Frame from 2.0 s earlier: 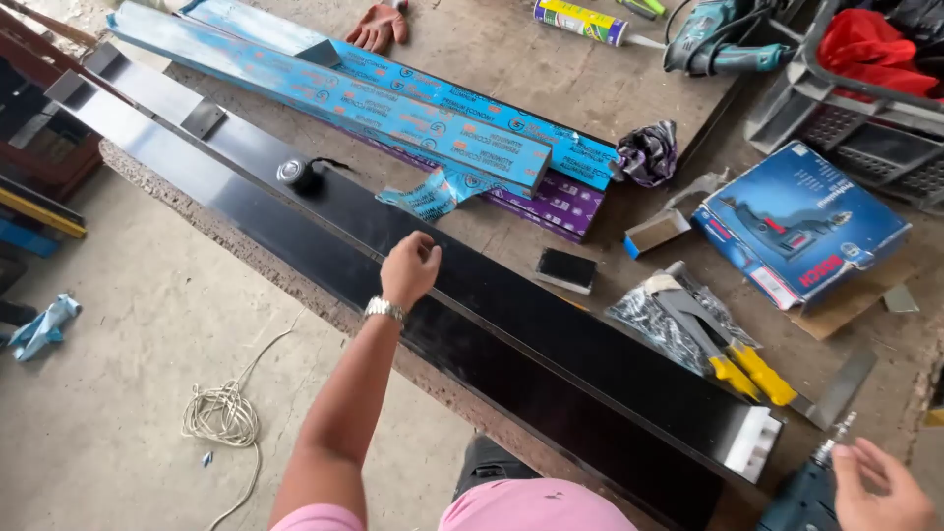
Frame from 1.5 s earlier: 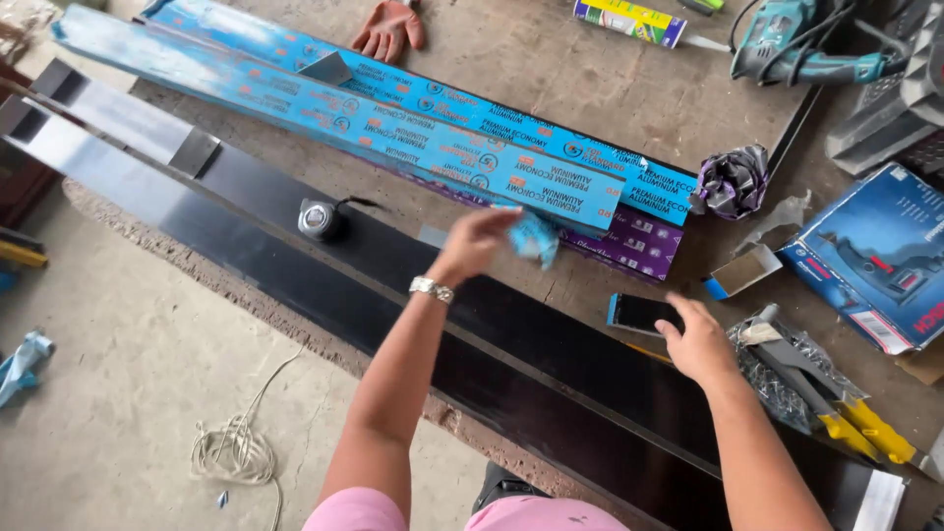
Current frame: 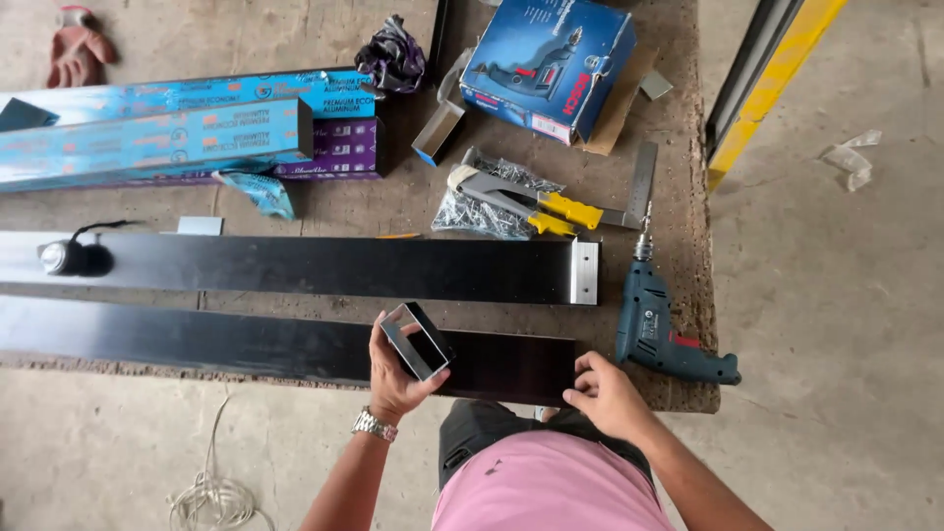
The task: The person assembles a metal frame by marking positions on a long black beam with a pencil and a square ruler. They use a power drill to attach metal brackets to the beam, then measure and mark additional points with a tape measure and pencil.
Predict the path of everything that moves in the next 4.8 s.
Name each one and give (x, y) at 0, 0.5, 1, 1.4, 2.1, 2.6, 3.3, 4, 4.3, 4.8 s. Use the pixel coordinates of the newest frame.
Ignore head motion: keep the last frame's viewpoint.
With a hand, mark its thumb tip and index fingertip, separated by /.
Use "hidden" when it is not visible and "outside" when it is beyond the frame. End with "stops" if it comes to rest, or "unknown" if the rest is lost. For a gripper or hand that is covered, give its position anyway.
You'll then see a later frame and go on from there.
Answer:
short rectangular metal tube offcut: (416, 341) (419, 335) (407, 330) (366, 329) (364, 320) (369, 310) (473, 326) (556, 365) stops
dark teal corded power drill: (653, 322) (651, 307) (684, 317) (635, 317) stops
yellow pencil: (398, 236) (398, 236) (398, 236) (398, 236) (398, 236) (395, 215) (545, 361) (692, 364) (680, 377) (671, 386)
long black beam with purple film edge: (280, 350) (274, 324) stops
long black beam with blue film edge: (302, 265) (302, 265) (302, 265) (300, 270) (283, 259) stops
left hand: (449, 373)/(385, 316) (452, 360)/(386, 310) (440, 359)/(373, 304) (407, 346)/(328, 313) (408, 341)/(332, 307) (407, 338)/(343, 291) (505, 368)/(449, 290) (559, 413)/(546, 320) (544, 403)/(544, 321) (548, 399)/(547, 318)
right hand: (564, 392)/(574, 377) (626, 325)/(672, 286) (654, 338)/(712, 306) (562, 240)/(585, 236) (468, 223)/(502, 229) (407, 214)/(406, 214) (533, 355)/(524, 355) (689, 355)/(685, 360) (675, 370)/(679, 372) (667, 377)/(668, 383)

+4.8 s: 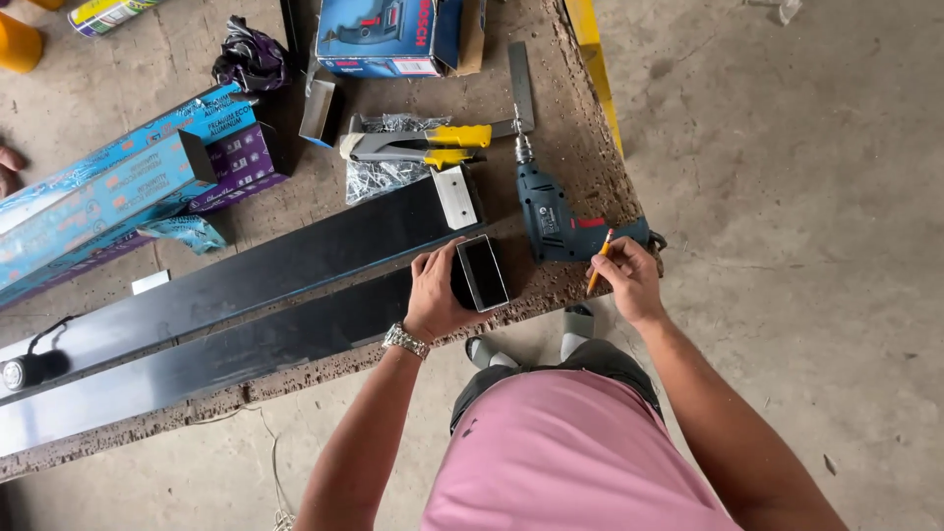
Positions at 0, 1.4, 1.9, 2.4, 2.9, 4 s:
short rectangular metal tube offcut: (479, 274) (480, 274) (482, 273) (484, 274) (313, 210) (321, 188)
dark teal corded power drill: (553, 220) (553, 220) (553, 220) (553, 220) (553, 220) (534, 204)
yellow pencil: (599, 263) (479, 254) (465, 266) (472, 286) (537, 226) hidden
left hand: (490, 316)/(461, 242) (484, 317)/(462, 244) (483, 318)/(460, 244) (485, 320)/(461, 244) (349, 240)/(275, 204) (144, 293)/(147, 298)
right hand: (593, 255)/(597, 261) (492, 248)/(493, 252) (478, 271)/(480, 274) (479, 288)/(482, 295) (556, 229)/(573, 234) (516, 207)/(550, 171)

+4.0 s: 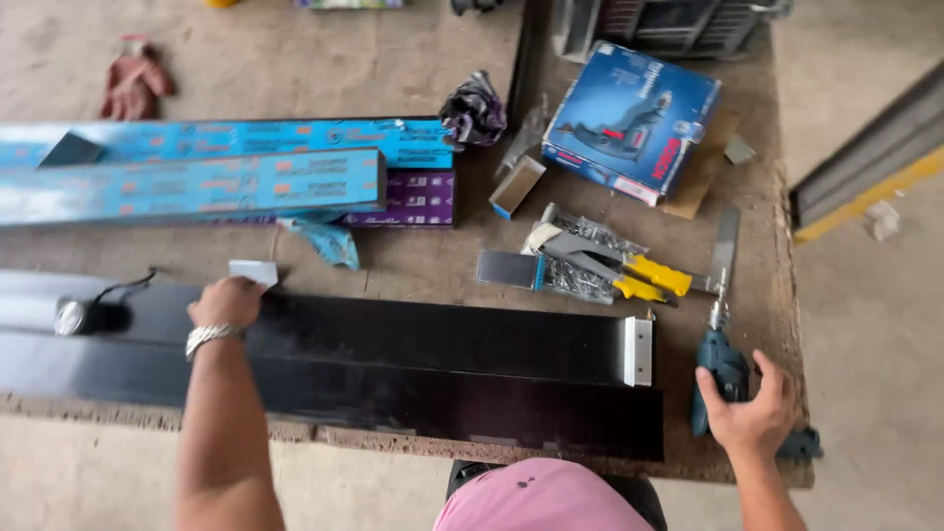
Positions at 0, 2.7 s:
dark teal corded power drill: (723, 375) (753, 361)
left hand: (262, 286)/(257, 289) (447, 341)/(428, 274)
right hand: (706, 372)/(759, 354) (750, 353)/(794, 367)

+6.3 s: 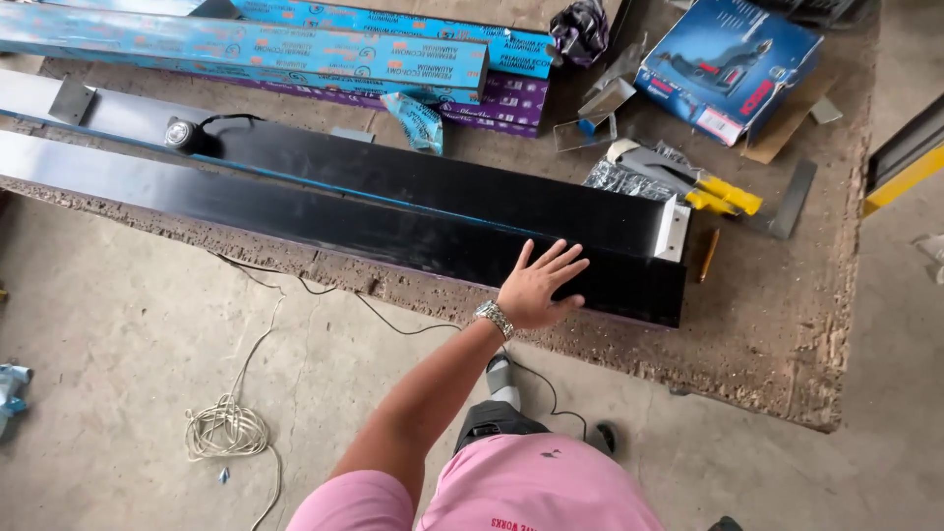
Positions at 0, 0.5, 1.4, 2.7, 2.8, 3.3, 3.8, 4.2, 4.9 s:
dark teal corded power drill: hidden outside (856, 403) (763, 334) stops
long black beam with purple film edge: (332, 224) (363, 223) (432, 271) (258, 307) (255, 315) (345, 244) (347, 241) (291, 218) (291, 218)
long black beam with blue film edge: (354, 168) (354, 168) (354, 168) (354, 168) (354, 168) (354, 168) (379, 167) (364, 119) (331, 185)
left hand: (586, 304)/(589, 261) (430, 240)/(414, 209) (368, 490)/(366, 477) (141, 311)/(169, 281) (132, 322)/(161, 292) (296, 234)/(308, 262) (321, 236)/(315, 264) (246, 171)/(197, 172) (276, 131)/(254, 116)

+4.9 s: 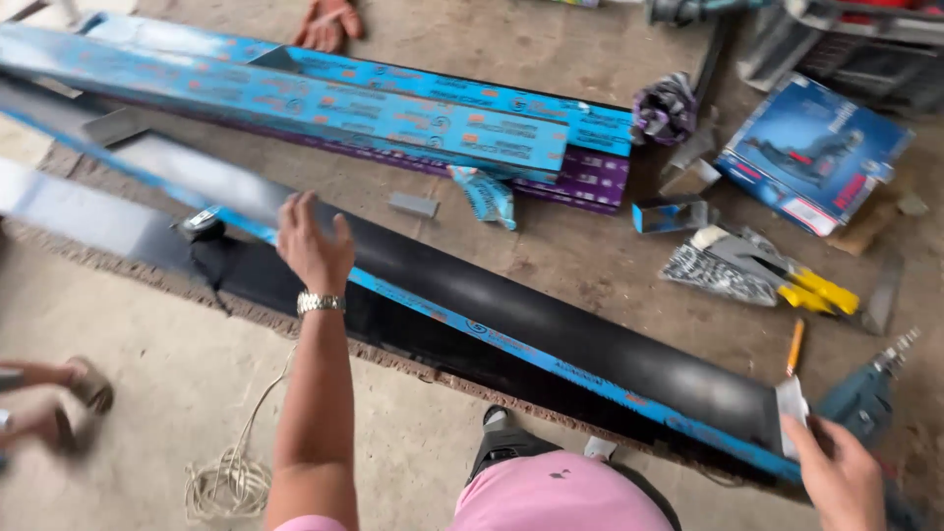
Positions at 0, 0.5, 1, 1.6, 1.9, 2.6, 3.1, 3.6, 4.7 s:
long black beam with purple film edge: (361, 317) (361, 317) (361, 317) (361, 317) (361, 317) (288, 293) (436, 331) stops
long black beam with blue film edge: (391, 268) (423, 251) (426, 253) (461, 256) stops
black and silver tape measure: (202, 226) (202, 226) (202, 226) (202, 226) (202, 226) (202, 226) (202, 226) (209, 206) (337, 168)
small aluminum angle bracket: (415, 205) (424, 200) (443, 191) (538, 304) (615, 292) (617, 257) (620, 256) (600, 246) (547, 222)
small aluminum angle bracket: (271, 59) (271, 59) (271, 59) (271, 59) (271, 59) (271, 59) (271, 59) (271, 59) (266, 39)
left hand: (338, 217)/(315, 202) (426, 205)/(401, 193) (443, 202)/(425, 203) (500, 312)/(516, 292) (501, 361)/(497, 316) (475, 358)/(462, 315) (296, 276)/(288, 269) (230, 214)/(185, 191) (248, 49)/(248, 38)
right hand: (787, 417)/(800, 423) (761, 373)/(766, 370) (754, 370)/(754, 384) (592, 353)/(602, 316) (624, 303)/(627, 305) (623, 267)/(630, 272) (623, 262)/(631, 271) (601, 247)/(606, 258) (580, 295)/(594, 290)

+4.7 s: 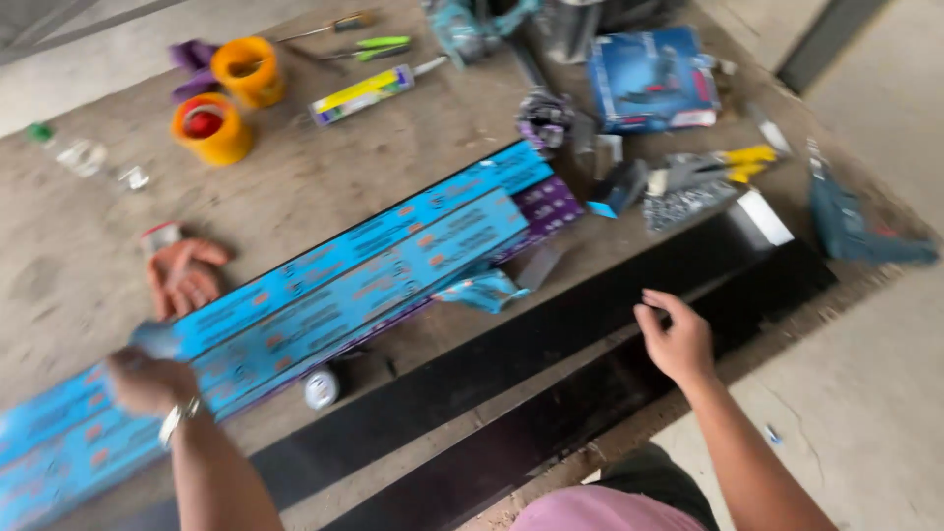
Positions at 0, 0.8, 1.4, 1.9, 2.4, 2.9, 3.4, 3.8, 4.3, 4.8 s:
dark teal corded power drill: (847, 224) (847, 224) (847, 224) (839, 219) (834, 223) (922, 257) (931, 250) (907, 252) (904, 252) (892, 249)
small aluminum angle bracket: (153, 339) (787, 301) (815, 314) (831, 292) (818, 290) (810, 291) stops
left hand: (143, 365)/(136, 355) (783, 332)/(733, 281) (844, 359)/(779, 282) (851, 326)/(793, 270) (843, 327)/(780, 271) (830, 326)/(774, 272) stops
right hand: (645, 306)/(646, 293) (817, 314)/(813, 296) (816, 326)/(800, 299) (874, 271)/(880, 214) (865, 253)/(881, 196) outside outside outside/(931, 227) outside/(934, 234) outside/(918, 228)

